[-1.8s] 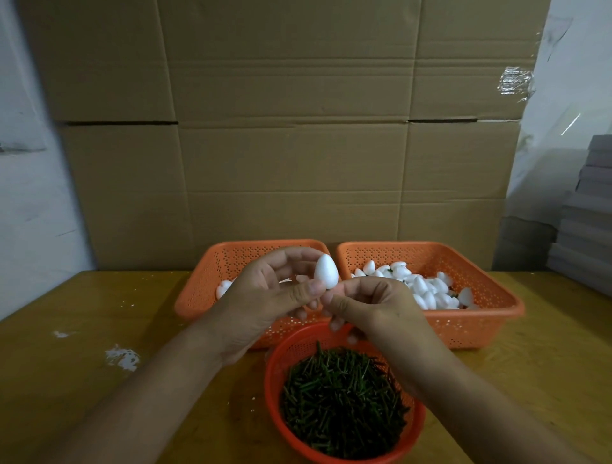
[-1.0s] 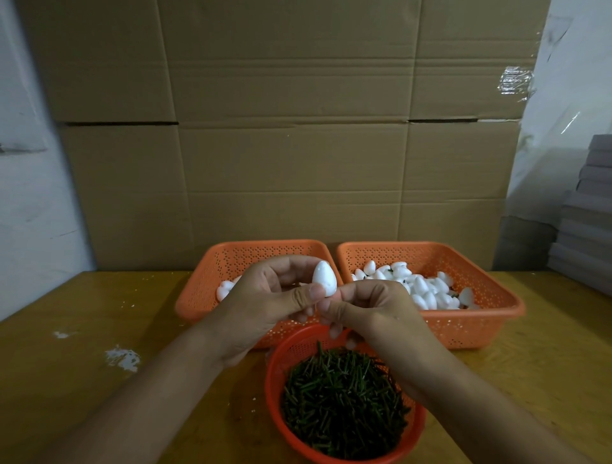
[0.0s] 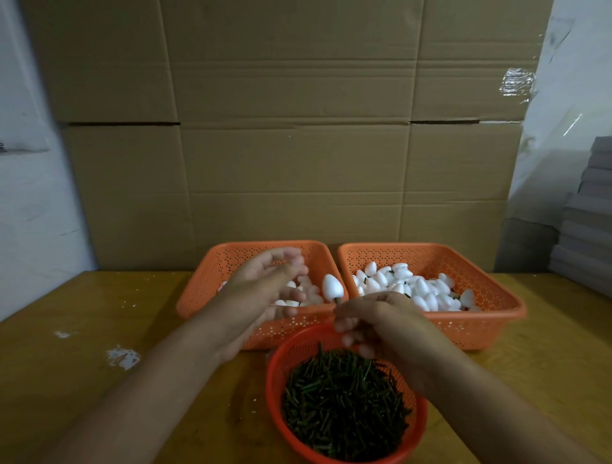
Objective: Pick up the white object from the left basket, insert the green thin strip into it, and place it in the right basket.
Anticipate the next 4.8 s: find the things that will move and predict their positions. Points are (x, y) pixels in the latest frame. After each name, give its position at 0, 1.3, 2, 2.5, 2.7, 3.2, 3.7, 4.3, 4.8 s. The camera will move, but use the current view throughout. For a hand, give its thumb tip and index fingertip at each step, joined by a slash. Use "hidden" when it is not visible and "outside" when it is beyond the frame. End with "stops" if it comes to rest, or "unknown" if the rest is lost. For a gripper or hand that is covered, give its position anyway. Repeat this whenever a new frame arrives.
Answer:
white foam bud: hidden (278, 284) (293, 268) (323, 278) (319, 276) (310, 270) (327, 281) (328, 287) (330, 298)
left hand: (304, 262)/(305, 254) (275, 290)/(287, 283) (296, 272)/(306, 251) (331, 297)/(329, 266) (326, 295)/(325, 262) (309, 252)/(320, 280) (330, 290)/(333, 267) (339, 305)/(343, 278) (346, 320)/(349, 286)
right hand: (334, 311)/(332, 319) (327, 422)/(303, 387) (327, 419)/(307, 388) (326, 413)/(309, 388) (325, 414)/(308, 388) (324, 411)/(309, 387) (323, 412)/(309, 386) (323, 409)/(309, 385) (324, 414)/(309, 389)

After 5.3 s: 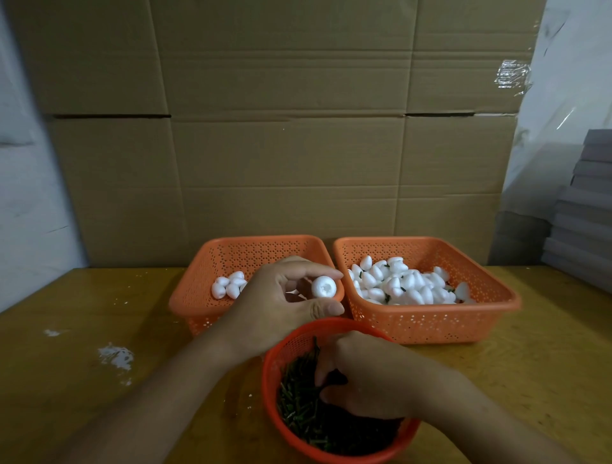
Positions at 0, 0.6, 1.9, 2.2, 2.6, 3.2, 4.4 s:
white foam bud: (324, 287) (316, 282) (316, 276) (315, 271) (316, 270) (322, 278) (320, 272)
thin green stem: hidden (321, 336) (348, 268) (337, 272) (341, 268) hidden (339, 273)
left hand: (343, 306)/(346, 274) (332, 291)/(336, 280) (315, 270)/(334, 261) (318, 277)/(322, 255) (320, 279)/(322, 262) (328, 286)/(331, 269) (324, 280)/(325, 264)
right hand: (319, 391)/(309, 383) (325, 340)/(321, 352) (355, 271)/(344, 271) (347, 275)/(340, 265) (352, 267)/(350, 278) (341, 277)/(337, 285) (345, 274)/(338, 281)

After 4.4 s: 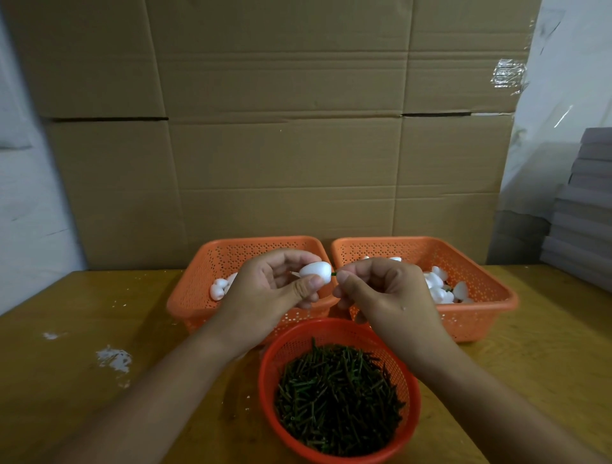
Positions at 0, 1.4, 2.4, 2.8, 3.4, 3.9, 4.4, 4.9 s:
white foam bud: (317, 273) (325, 273) (324, 274) (322, 267) (332, 259) (338, 256) (346, 253) hidden
thin green stem: (335, 274) hidden hidden hidden hidden (338, 274) (348, 268) hidden
left hand: (320, 280)/(321, 265) (330, 283)/(324, 254) (318, 282)/(331, 264) (316, 274)/(324, 257) (292, 264)/(305, 258) (292, 268)/(305, 258) stops
right hand: (341, 274)/(334, 282) (315, 297)/(321, 305) (315, 300)/(317, 313) (320, 291)/(312, 302) (326, 282)/(323, 292) (338, 276)/(324, 288) (344, 272)/(336, 283) (422, 255)/(409, 254)

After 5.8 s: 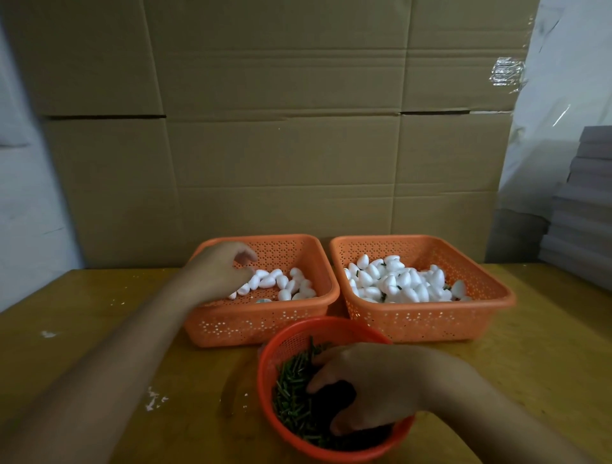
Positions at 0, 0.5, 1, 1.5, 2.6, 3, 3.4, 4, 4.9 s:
white foam bud: hidden hidden hidden (280, 279) (286, 269) (291, 272) (289, 267) (299, 272) (289, 269)
left hand: (252, 265)/(260, 255) (278, 293)/(294, 282) (279, 302)/(289, 299) (284, 282)/(287, 276) (294, 268)/(297, 262) (300, 288)/(303, 267) (286, 251)/(305, 252) (297, 269)/(294, 264) (296, 276)/(301, 253)
right hand: (328, 420)/(298, 381) (326, 416)/(295, 376) (326, 417)/(297, 378) (329, 413)/(299, 377) (325, 369)/(306, 360) (326, 371)/(307, 361) (327, 364)/(310, 363) (312, 311)/(315, 334) (338, 279)/(319, 272)

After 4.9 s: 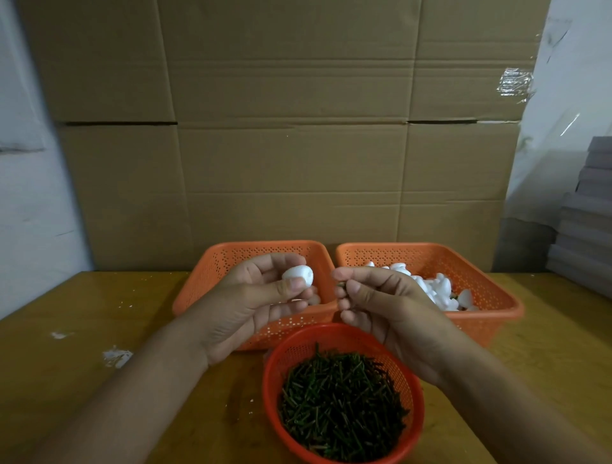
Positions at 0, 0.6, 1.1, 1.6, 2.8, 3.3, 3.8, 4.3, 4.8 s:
white foam bud: (298, 276) (303, 278) (301, 270) (307, 274) (316, 278) (328, 272) (323, 276) (321, 277) (324, 270)
thin green stem: (340, 284) (333, 292) (328, 279) (333, 275) hidden hidden hidden hidden hidden
left hand: (305, 284)/(310, 261) (315, 291)/(314, 262) (302, 277)/(299, 259) (313, 287)/(309, 260) (323, 290)/(317, 261) (323, 286)/(320, 261) (325, 287)/(323, 267) (318, 288)/(327, 273) (319, 284)/(324, 262)
right hand: (347, 287)/(327, 280) (341, 298)/(333, 290) (342, 279)/(339, 282) (348, 273)/(341, 281) (333, 290)/(324, 298) (327, 292)/(321, 302) (316, 298)/(317, 310) (319, 297)/(311, 315) (322, 295)/(316, 308)

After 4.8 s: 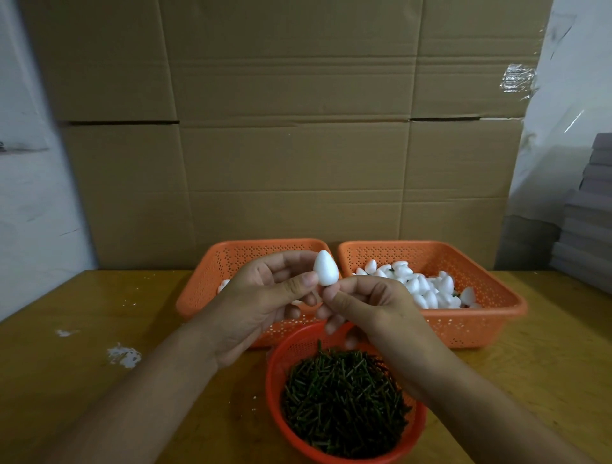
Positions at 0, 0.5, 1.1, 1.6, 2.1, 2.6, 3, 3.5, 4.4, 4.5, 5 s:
white foam bud with green stem: hidden hidden hidden hidden hidden hidden hidden (288, 258) (302, 282) (302, 282) (268, 279)
left hand: (322, 281)/(326, 260) (321, 283)/(327, 265) (320, 277)/(323, 260) (274, 258)/(283, 248) (262, 261)/(269, 252) (248, 315)/(259, 312) (269, 312)/(274, 315) (290, 267)/(302, 238) (307, 300)/(306, 273) (308, 300)/(306, 273) (275, 284)/(290, 271)
right hand: (324, 292)/(318, 305) (321, 295)/(316, 309) (326, 289)/(320, 305) (401, 260)/(392, 265) (340, 371)/(326, 354) (343, 420)/(315, 375) (340, 416)/(315, 376) (331, 402)/(314, 367) (330, 399)/(314, 366) stops

